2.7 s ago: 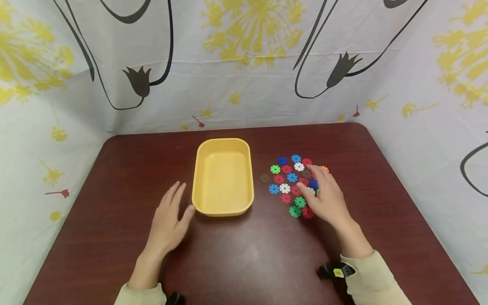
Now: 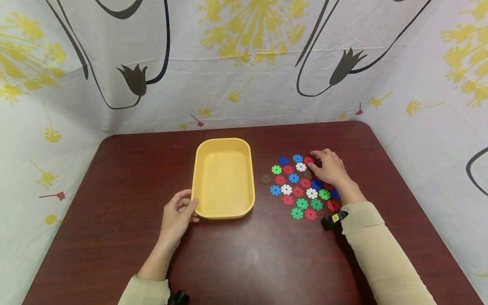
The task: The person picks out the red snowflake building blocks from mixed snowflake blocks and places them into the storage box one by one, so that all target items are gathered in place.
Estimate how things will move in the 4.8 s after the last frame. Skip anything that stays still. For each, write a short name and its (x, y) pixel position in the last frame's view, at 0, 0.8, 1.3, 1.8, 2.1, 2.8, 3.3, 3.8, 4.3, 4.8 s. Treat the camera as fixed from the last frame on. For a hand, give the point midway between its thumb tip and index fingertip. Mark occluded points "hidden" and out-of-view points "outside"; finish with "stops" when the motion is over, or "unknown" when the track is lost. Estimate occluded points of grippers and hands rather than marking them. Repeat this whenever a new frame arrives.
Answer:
yellow plastic storage box: (223, 179) (223, 179) (223, 179) (226, 179) (228, 182) (229, 182) stops
red snowflake block: (309, 160) (313, 160) (314, 159) (309, 154) (298, 153) (277, 153) (267, 154) (257, 153) (247, 151) (237, 150)
left hand: (200, 196) (201, 196) (201, 195) (204, 197) (206, 199) (207, 200) stops
right hand: (314, 160) (316, 160) (316, 160) (311, 154) (299, 154) (278, 154) (269, 156) (259, 154) (249, 152) (239, 152)

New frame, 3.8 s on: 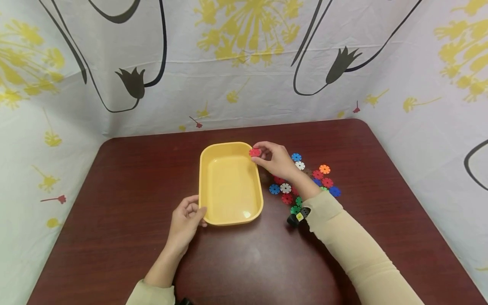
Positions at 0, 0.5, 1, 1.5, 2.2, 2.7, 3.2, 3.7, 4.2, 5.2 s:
red snowflake block: (255, 152) (245, 151) (235, 150) (226, 153) (220, 156) (218, 162) (220, 165) stops
right hand: (257, 154) (247, 152) (237, 152) (228, 155) (221, 158) (221, 164) (222, 167) (221, 162) (234, 152) (258, 151)

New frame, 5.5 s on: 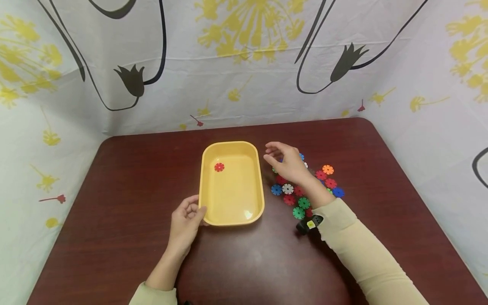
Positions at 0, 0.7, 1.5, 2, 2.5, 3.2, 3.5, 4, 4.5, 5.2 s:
red snowflake block: (289, 168) (289, 168) (289, 168) (289, 168) (289, 167) (291, 167) (290, 167) (290, 166) (286, 157) (276, 154)
right hand: (269, 152) (285, 159) (293, 167) (293, 169) (294, 169) (293, 167) (292, 166) (291, 166) (288, 159) (278, 156)

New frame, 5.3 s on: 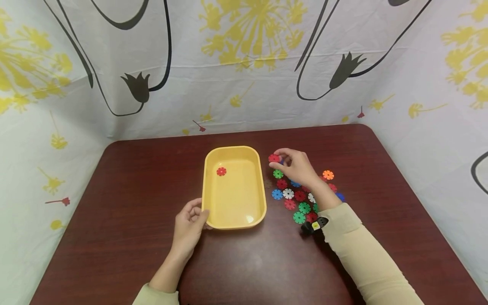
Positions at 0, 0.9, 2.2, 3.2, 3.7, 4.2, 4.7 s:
red snowflake block: (274, 158) (256, 162) (232, 164) (223, 169) (222, 179) stops
right hand: (276, 160) (258, 163) (233, 166) (224, 172) (224, 181) (225, 180) (223, 177)

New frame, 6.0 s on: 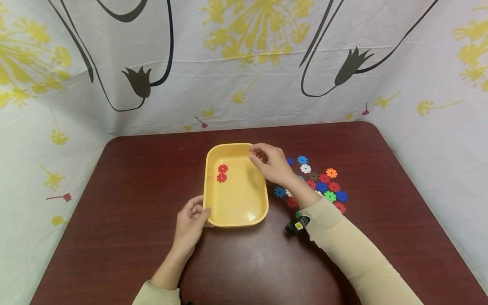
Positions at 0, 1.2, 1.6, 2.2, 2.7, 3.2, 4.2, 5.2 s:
red snowflake block: (284, 181) (284, 181) (284, 181) (284, 181) (285, 180) (285, 178) (286, 175) (273, 162)
right hand: (254, 154) (281, 166) (283, 172) (287, 181) (288, 181) (288, 180) (286, 177) (275, 164)

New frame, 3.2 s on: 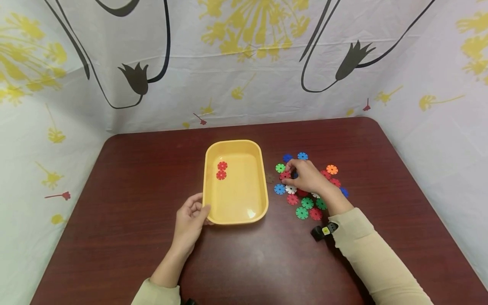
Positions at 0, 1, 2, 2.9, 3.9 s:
red snowflake block: (285, 175) (286, 173) (273, 159) (254, 162) (239, 165)
right hand: (288, 177) (286, 174) (275, 162) (256, 164) (241, 168)

